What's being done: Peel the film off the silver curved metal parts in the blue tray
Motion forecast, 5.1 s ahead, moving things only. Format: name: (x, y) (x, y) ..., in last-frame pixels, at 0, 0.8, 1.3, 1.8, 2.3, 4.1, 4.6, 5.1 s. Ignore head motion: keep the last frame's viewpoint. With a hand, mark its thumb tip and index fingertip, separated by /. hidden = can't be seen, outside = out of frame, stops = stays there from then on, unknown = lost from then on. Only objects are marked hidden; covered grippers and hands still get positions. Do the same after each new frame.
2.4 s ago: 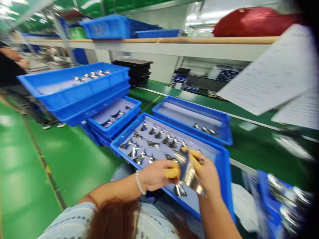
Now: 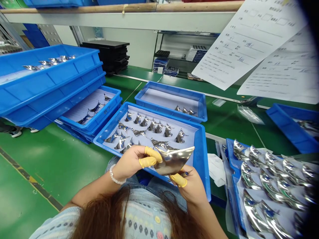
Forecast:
silver curved metal part: (173, 160) (161, 145) (157, 141) (171, 100) (172, 104) (170, 106) stops
left hand: (157, 161)/(161, 160) (156, 147)/(155, 150) (153, 142)/(154, 142) (151, 151)/(153, 153) (149, 147)/(152, 150) unknown
right hand: (168, 174)/(166, 176) (165, 159)/(163, 162) (163, 146)/(163, 151) (168, 101)/(170, 101) (172, 104)/(173, 104) unknown

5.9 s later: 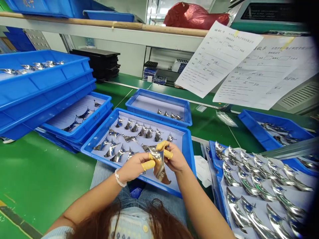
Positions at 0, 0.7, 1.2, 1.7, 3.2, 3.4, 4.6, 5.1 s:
silver curved metal part: (160, 165) (153, 160) (152, 163) (156, 163) hidden hidden hidden hidden
silver curved metal part: (144, 164) (144, 164) (144, 164) (144, 164) (144, 164) (146, 160) (154, 161) (153, 163)
left hand: (157, 162)/(160, 166) (148, 170)/(147, 171) (149, 162)/(148, 162) (150, 162)/(146, 162) (157, 173)/(158, 175) (151, 165)/(152, 170) (151, 167)/(152, 167) (147, 164)/(145, 167)
right hand: (159, 148)/(156, 149) (154, 174)/(154, 174) (161, 164)/(158, 166) (161, 162)/(155, 165) unknown

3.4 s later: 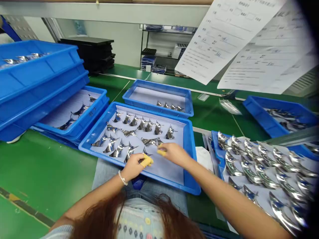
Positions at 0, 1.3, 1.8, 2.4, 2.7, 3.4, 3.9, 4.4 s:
silver curved metal part: (146, 154) (152, 157) (149, 159) (155, 160) (156, 159) (147, 155) (147, 157) (148, 154)
left hand: (151, 160)/(152, 164) (149, 164)/(150, 163) (145, 161)/(143, 164) (144, 169)/(144, 171) (145, 171)/(145, 171) (142, 154)/(141, 155) (144, 151)/(143, 152) (144, 153)/(142, 154)
right hand: (161, 152)/(160, 150) (156, 156)/(159, 154) (154, 169)/(153, 169) (151, 177)/(150, 174) (151, 176)/(150, 174) (155, 168)/(150, 171) (156, 172)/(151, 174) (157, 170)/(156, 170)

